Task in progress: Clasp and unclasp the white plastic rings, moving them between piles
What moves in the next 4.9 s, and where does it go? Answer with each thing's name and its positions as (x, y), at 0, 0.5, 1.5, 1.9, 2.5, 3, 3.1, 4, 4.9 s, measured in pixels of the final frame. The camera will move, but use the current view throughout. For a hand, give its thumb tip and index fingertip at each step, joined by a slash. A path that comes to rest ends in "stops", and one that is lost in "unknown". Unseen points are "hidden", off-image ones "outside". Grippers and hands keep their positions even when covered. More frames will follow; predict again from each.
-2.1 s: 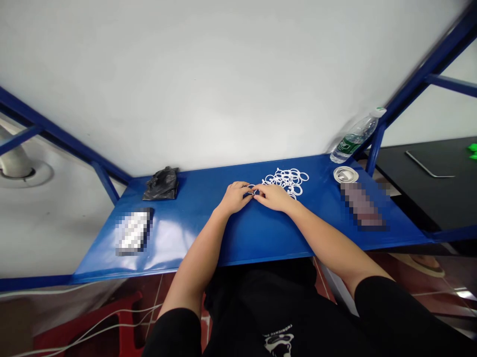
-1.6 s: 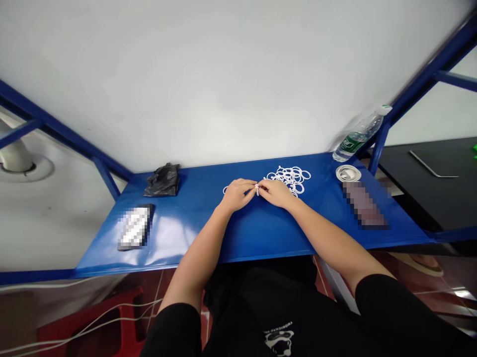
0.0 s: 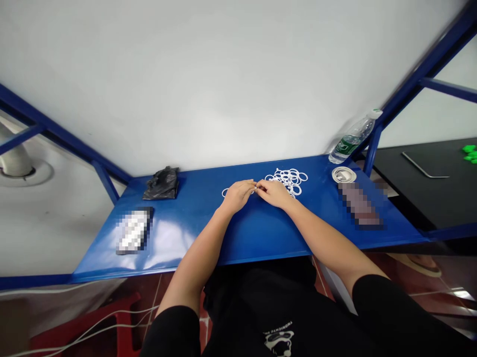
pile of white plastic rings: (287, 181) (287, 181) (287, 181) (287, 181) (287, 181) (287, 181) (287, 181) (266, 178) (259, 188)
white plastic ring: (255, 187) (280, 175) hidden hidden hidden hidden hidden hidden hidden
white plastic ring: (226, 192) (233, 193) (249, 195) (249, 191) (262, 172) (275, 162) (276, 163) hidden hidden
left hand: (253, 188)/(257, 188) (240, 179)/(238, 170) (252, 181)/(250, 185) (249, 180)/(250, 182) (261, 189)/(263, 185) (262, 190)/(264, 191) (262, 190)/(264, 191) (271, 212)/(262, 180) (259, 194)/(253, 180)
right hand: (257, 189)/(256, 190) (279, 176)/(276, 177) (248, 205)/(252, 200) (251, 193)/(253, 195) (266, 179)/(265, 185) (278, 172)/(278, 180) (280, 171)/(279, 180) (261, 183)/(262, 174) (254, 205)/(252, 180)

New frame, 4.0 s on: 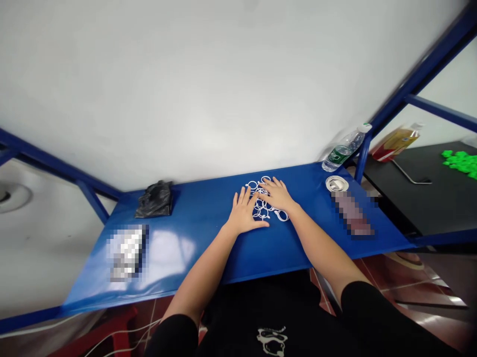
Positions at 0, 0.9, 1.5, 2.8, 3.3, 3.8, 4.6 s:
pile of white plastic rings: (264, 200) (254, 195) (246, 190) (243, 184) (250, 188) (251, 189) (242, 189)
left hand: (269, 224)/(259, 192) (256, 205)/(249, 191) unknown
right hand: (257, 194)/(258, 184) (251, 217)/(249, 191) (243, 208)/(242, 187) (237, 202)/(234, 178) (259, 177)/(264, 164) (265, 182)/(266, 179) (251, 195)/(252, 199)

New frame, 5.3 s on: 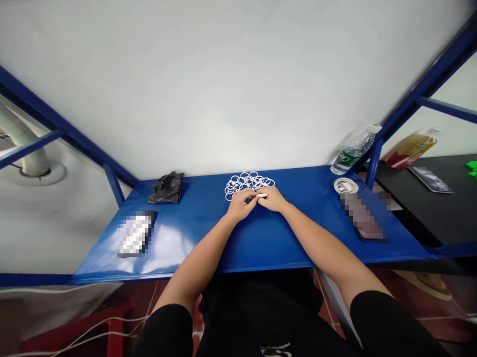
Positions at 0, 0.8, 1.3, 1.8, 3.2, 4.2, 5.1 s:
white plastic ring: (261, 195) (248, 189) (257, 211) (255, 221) stops
white plastic ring: hidden hidden (265, 192) (255, 196) (251, 197) (252, 196) (257, 216)
left hand: (257, 197)/(259, 196) (249, 191)/(249, 190) (257, 206)/(262, 208) (255, 198)/(257, 200) (250, 196)/(255, 192) (248, 198)/(252, 198) (258, 210)/(257, 215)
right hand: (259, 199)/(256, 201) (260, 190)/(258, 186) (263, 186)/(262, 186) (256, 197)/(255, 195) (256, 196)/(260, 202) (255, 195)/(257, 201) (264, 196)/(263, 197)

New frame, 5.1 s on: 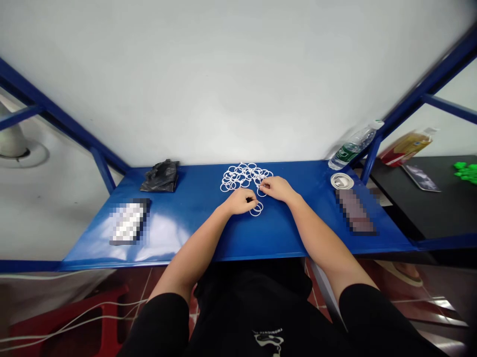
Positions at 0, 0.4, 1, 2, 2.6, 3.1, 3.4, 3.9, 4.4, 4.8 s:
white plastic ring: (262, 191) (255, 188) (250, 190) (249, 203) (247, 212) stops
white plastic ring: hidden hidden hidden hidden (268, 178) (255, 192) (257, 191) (249, 184) (254, 198) (254, 205)
left hand: (255, 201)/(254, 206) (251, 187)/(253, 180) (246, 190)/(249, 190) (253, 201)/(260, 200) (253, 194)/(258, 193) (254, 190)/(257, 187) (256, 189)/(257, 189) (250, 187)/(254, 179) (252, 191)/(260, 189) (258, 200)/(259, 202)
right hand: (261, 188)/(261, 189) (257, 184)/(255, 184) (251, 191)/(251, 192) (260, 186)/(259, 187) (270, 182)/(267, 181) (260, 191)/(257, 191) (262, 187)/(259, 191) (266, 181)/(258, 175) (262, 183)/(257, 177) (260, 183)/(256, 182)

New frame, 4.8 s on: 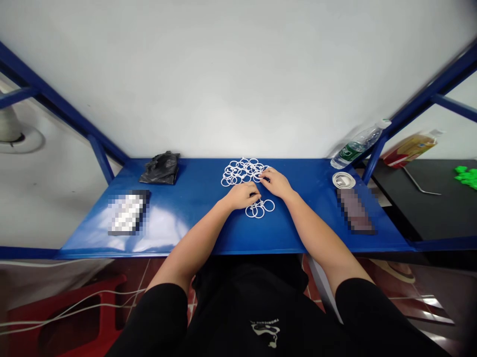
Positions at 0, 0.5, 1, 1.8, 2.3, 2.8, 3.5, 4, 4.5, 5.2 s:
white plastic ring: (260, 177) (250, 180) (255, 182) (265, 188) stops
white plastic ring: hidden hidden hidden hidden hidden (248, 179) (245, 184) (256, 189) stops
white plastic ring: hidden hidden hidden hidden hidden hidden hidden (267, 177) (254, 176) (248, 179)
left hand: (259, 196)/(259, 198) (250, 175)/(249, 182) (252, 180)/(253, 186) (241, 173)/(241, 174) (249, 182)/(249, 177) (247, 176)/(249, 171) (240, 180)/(245, 181) (252, 187)/(258, 186) (251, 179)/(254, 174) (248, 176)/(248, 175)
right hand: (261, 179)/(258, 178) (253, 184)/(250, 184) (259, 180)/(250, 180) (264, 184)/(254, 187) (258, 183)/(254, 180) (253, 183)/(247, 181) (249, 188)/(243, 189) (266, 175)/(264, 172) (258, 177)/(253, 172) (260, 176)/(256, 165)

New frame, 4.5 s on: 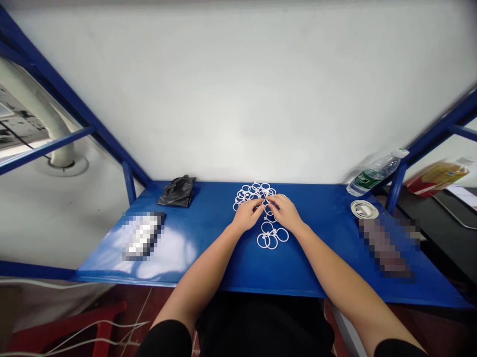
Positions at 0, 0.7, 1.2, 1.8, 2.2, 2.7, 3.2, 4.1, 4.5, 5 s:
white plastic ring: (266, 202) (260, 206) (259, 203) (259, 202) (259, 204) (259, 203) (257, 203) (258, 204) (258, 216) (259, 224)
white plastic ring: hidden (272, 197) (276, 196) (278, 196) (280, 198) (280, 200) (268, 215) (264, 217) stops
left hand: (263, 206)/(265, 200) (260, 202)/(260, 201) (256, 201)/(259, 199) (257, 200)/(258, 198) (256, 201)/(259, 198) (254, 201)/(258, 198) (253, 202)/(258, 198) (252, 205)/(260, 205) (254, 210)/(262, 206) (251, 201)/(255, 199)
right hand: (270, 204)/(265, 199) (272, 203)/(268, 192) (277, 196)/(274, 192) (279, 197)/(274, 189) (281, 198)/(272, 191) (284, 199)/(273, 195) (269, 210)/(265, 205) (275, 202)/(273, 202) (279, 197)/(275, 195) (279, 199)/(274, 198)

